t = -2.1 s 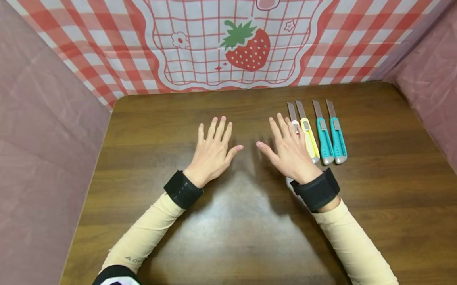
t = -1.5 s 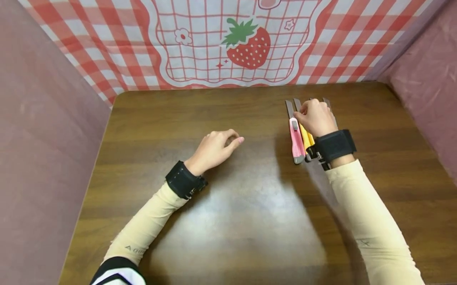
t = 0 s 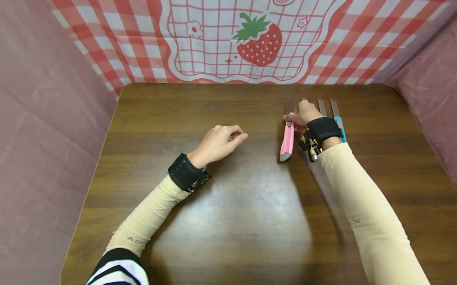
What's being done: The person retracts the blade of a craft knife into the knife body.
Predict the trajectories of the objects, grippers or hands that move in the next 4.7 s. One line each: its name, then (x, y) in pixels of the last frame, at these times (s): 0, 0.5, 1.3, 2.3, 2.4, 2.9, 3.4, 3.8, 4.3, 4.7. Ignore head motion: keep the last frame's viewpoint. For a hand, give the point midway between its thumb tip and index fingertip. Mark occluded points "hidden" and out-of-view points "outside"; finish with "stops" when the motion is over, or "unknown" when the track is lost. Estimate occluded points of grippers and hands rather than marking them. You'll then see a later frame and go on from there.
pink craft knife: (288, 137) (261, 134) (255, 120) (257, 118) (258, 119) (258, 117) (259, 113) stops
left hand: (250, 136) (256, 144) (252, 150) (253, 149) (253, 149) (254, 147) (251, 140) (252, 139) stops
right hand: (293, 122) (260, 113) (253, 105) stops

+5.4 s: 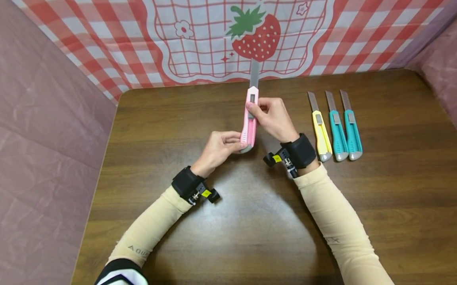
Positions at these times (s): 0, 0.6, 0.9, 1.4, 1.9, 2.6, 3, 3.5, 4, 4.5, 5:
pink craft knife: (250, 118) (248, 116) (247, 115) (245, 113) stops
left hand: (251, 141) (250, 138) (249, 137) (248, 136) (249, 136) (248, 135) stops

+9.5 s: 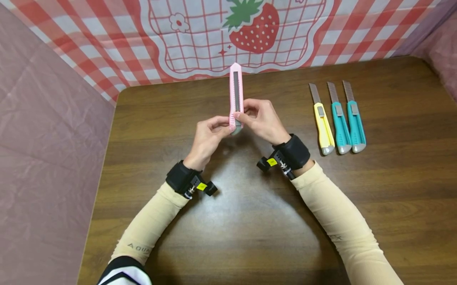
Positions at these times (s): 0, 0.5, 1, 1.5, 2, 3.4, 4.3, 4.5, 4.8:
pink craft knife: (236, 98) (231, 110) (222, 114) (196, 119) (186, 122) (183, 126) stops
left hand: (239, 124) (231, 118) (222, 116) (198, 118) (189, 121) (187, 124) (187, 109) (197, 104) (229, 108)
right hand: (239, 114) (233, 125) (235, 124) (236, 125) (235, 126) (233, 127) (289, 88) (312, 85) (325, 95)

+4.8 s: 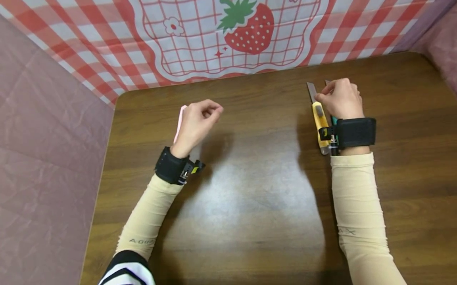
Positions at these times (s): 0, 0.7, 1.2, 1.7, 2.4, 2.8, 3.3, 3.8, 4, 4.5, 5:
yellow craft knife: (321, 125) (321, 125) (314, 127) (307, 125) (269, 109) (270, 109) (270, 109) (269, 110) (268, 108) stops
left hand: (225, 110) (257, 129) (255, 128) (252, 127) (267, 135) (268, 137) (268, 137) (266, 135) (264, 134) stops
right hand: (322, 94) (320, 106) (314, 115) (305, 112) (273, 91) (275, 86) (275, 90) stops

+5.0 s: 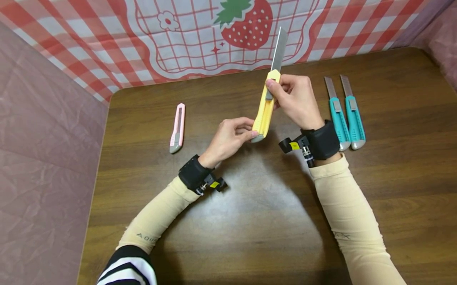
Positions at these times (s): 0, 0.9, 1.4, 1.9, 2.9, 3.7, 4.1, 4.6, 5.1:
yellow craft knife: (266, 105) (263, 100) (260, 96) (259, 95) (257, 93) stops
left hand: (262, 130) (259, 125) (257, 122) (256, 121) (253, 119) stops
right hand: (271, 87) (266, 89) (262, 92) (261, 91) (258, 96) (258, 99) stops

